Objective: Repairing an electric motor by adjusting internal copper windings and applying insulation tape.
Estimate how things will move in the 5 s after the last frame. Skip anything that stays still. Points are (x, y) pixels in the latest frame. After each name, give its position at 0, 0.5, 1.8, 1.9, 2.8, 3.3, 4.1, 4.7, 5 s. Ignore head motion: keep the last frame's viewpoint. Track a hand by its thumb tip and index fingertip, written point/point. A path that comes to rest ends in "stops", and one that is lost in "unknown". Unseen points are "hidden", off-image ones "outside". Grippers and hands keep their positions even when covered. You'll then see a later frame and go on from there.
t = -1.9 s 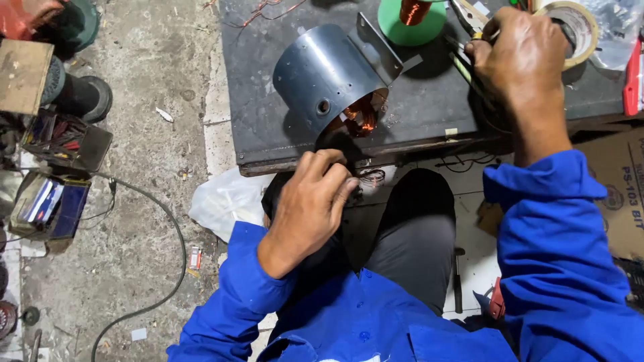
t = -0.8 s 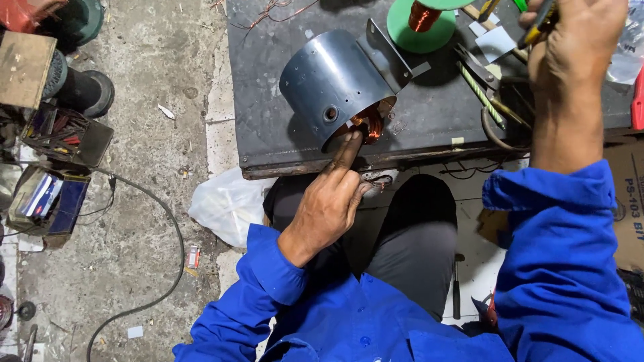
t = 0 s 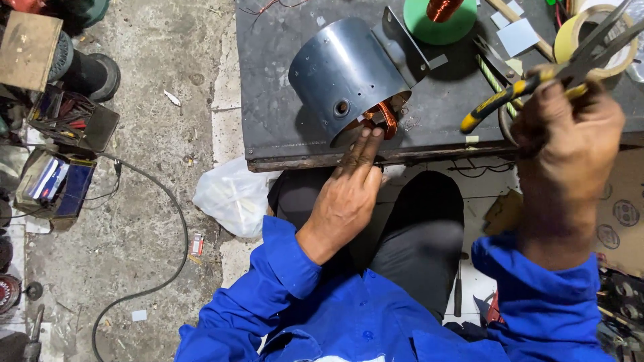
yellow-handled long-nose pliers: (558, 76) (483, 134) (401, 160) (400, 160) (389, 158) (418, 193) (483, 94) (500, 109) (500, 109)
white insulation strip: hidden hidden hidden hidden hidden (370, 138) (463, 41) stops
copper wire coil: hidden hidden hidden hidden hidden hidden hidden (378, 181) (383, 165)
left hand: (386, 176)/(373, 179) (375, 172)/(375, 171) (379, 171)/(374, 167) (380, 170)/(374, 165) (382, 172)/(377, 157) (377, 176)/(376, 171) (370, 193)/(358, 200) (364, 175)/(370, 195) (352, 160)/(359, 184)
right hand: (545, 79)/(535, 78) (465, 140)/(469, 128) (400, 171)/(415, 167) (401, 171)/(415, 168) (393, 171)/(403, 168) (414, 209)/(435, 208) (463, 102)/(501, 81) (391, 175)/(382, 171) (371, 199)/(381, 179)

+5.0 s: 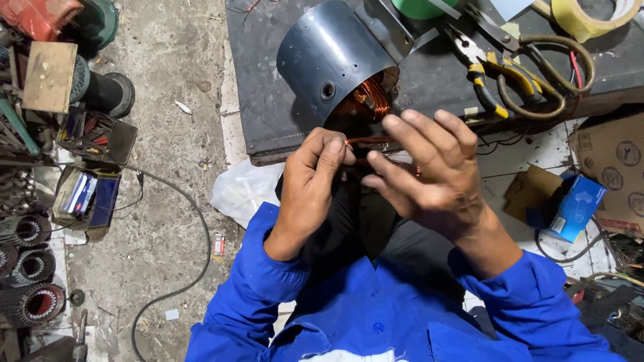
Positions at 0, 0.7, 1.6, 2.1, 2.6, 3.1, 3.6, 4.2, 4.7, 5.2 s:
copper wire coil: (370, 142) (367, 139) (366, 143) (365, 143) (355, 138) (352, 136) (352, 116) (363, 101) (368, 102) (371, 98)
left hand: (338, 139)/(350, 163) (337, 145)/(355, 166) (337, 143)/(355, 160) (340, 145)/(360, 158) (328, 139)/(350, 151) (326, 138)/(346, 156) (257, 114)/(274, 109) (294, 64)/(287, 51) (274, 50)/(288, 62) (332, 81)/(331, 83)
right hand: (363, 176)/(370, 156) (364, 151)/(370, 152) (362, 161)/(365, 165) (363, 166)/(361, 161) (356, 155)/(361, 154) (355, 153)/(364, 158) (367, 134)/(374, 137) (387, 120)/(384, 135) (386, 119)/(381, 133) (377, 124)/(380, 129)

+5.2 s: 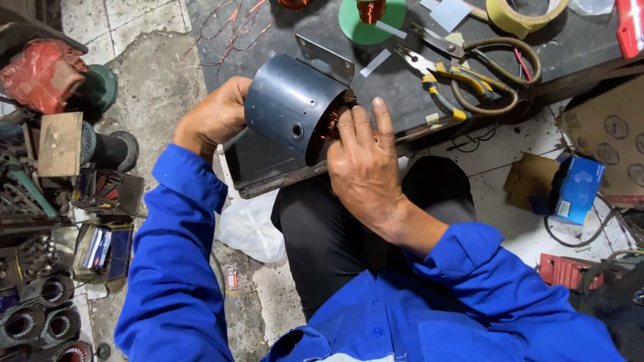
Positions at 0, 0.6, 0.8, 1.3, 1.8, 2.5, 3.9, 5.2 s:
left hand: (291, 115)/(291, 117) (278, 117)/(289, 116) (275, 114)/(284, 118) (275, 114)/(283, 110) (291, 103)/(277, 109) (282, 105)/(275, 115) (282, 110)/(279, 115) (279, 105)/(278, 103)
right hand: (341, 144)/(347, 149) (337, 144)/(343, 149) (334, 142)/(342, 148) (343, 135)/(346, 145) (328, 130)/(337, 127) (327, 130)/(334, 131) (324, 137)/(327, 129) (333, 133)/(322, 126)

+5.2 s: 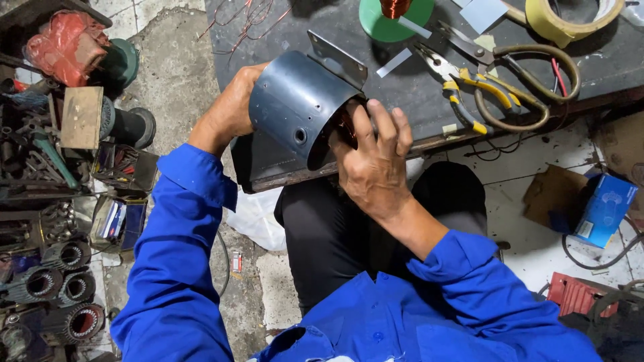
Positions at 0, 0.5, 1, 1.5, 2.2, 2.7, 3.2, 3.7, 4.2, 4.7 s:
white insulation strip: (415, 27) (415, 27) (415, 27) (412, 53) (407, 98) (348, 151) (341, 140) (390, 139) (396, 125) (376, 135)
left hand: (285, 102)/(283, 100) (287, 105)/(277, 107) (292, 105)/(293, 97) (289, 109)/(282, 113) (289, 108)/(282, 113) (293, 111)/(286, 113) (292, 112)/(291, 112) (295, 111)/(295, 108) (293, 112)/(292, 110) (292, 111)/(289, 113)
right hand: (337, 139)/(327, 130) (337, 137)/(334, 137) (327, 152)/(335, 138) (402, 40)/(428, 42) (419, 118)/(390, 105) (343, 150)/(350, 158) (345, 140)/(361, 166) (395, 164)/(377, 149) (398, 148)/(387, 123) (411, 159)/(394, 136)

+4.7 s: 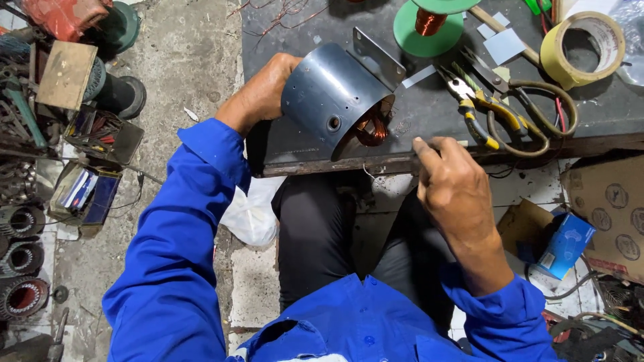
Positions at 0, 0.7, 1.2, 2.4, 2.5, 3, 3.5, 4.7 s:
white insulation strip: (409, 133) (382, 140) hidden hidden hidden hidden hidden (362, 135)
right hand: (429, 163)/(418, 139) (394, 148)/(395, 137) (375, 141)/(374, 156) (358, 130)/(365, 140) (360, 129)/(366, 145) (356, 127)/(364, 140) (355, 129)/(372, 148) (384, 142)/(381, 152)

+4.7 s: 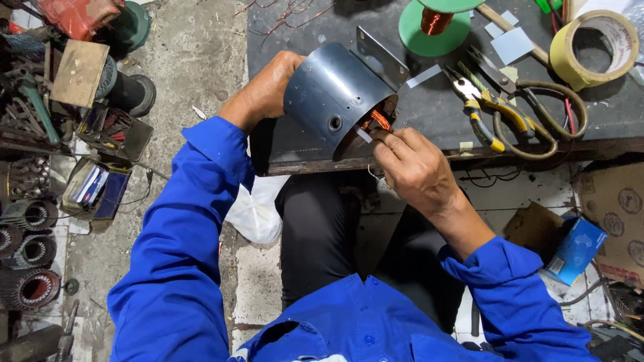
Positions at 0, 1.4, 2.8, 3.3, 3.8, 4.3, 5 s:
copper wire coil: (376, 121) (376, 121) (379, 118) (380, 119) (389, 127) (382, 122) (366, 129)
left hand: (323, 100)/(320, 101) (319, 98)/(311, 100) (340, 102)/(330, 83) (327, 100)/(330, 85) (350, 84)/(343, 76) (339, 79)/(324, 82) (334, 110)/(329, 102)
right hand: (386, 141)/(383, 152) (376, 145)/(385, 159) (382, 147)/(385, 155) (380, 149)/(381, 154) (399, 138)/(407, 114) (376, 129)/(386, 120) (360, 120)/(373, 123)

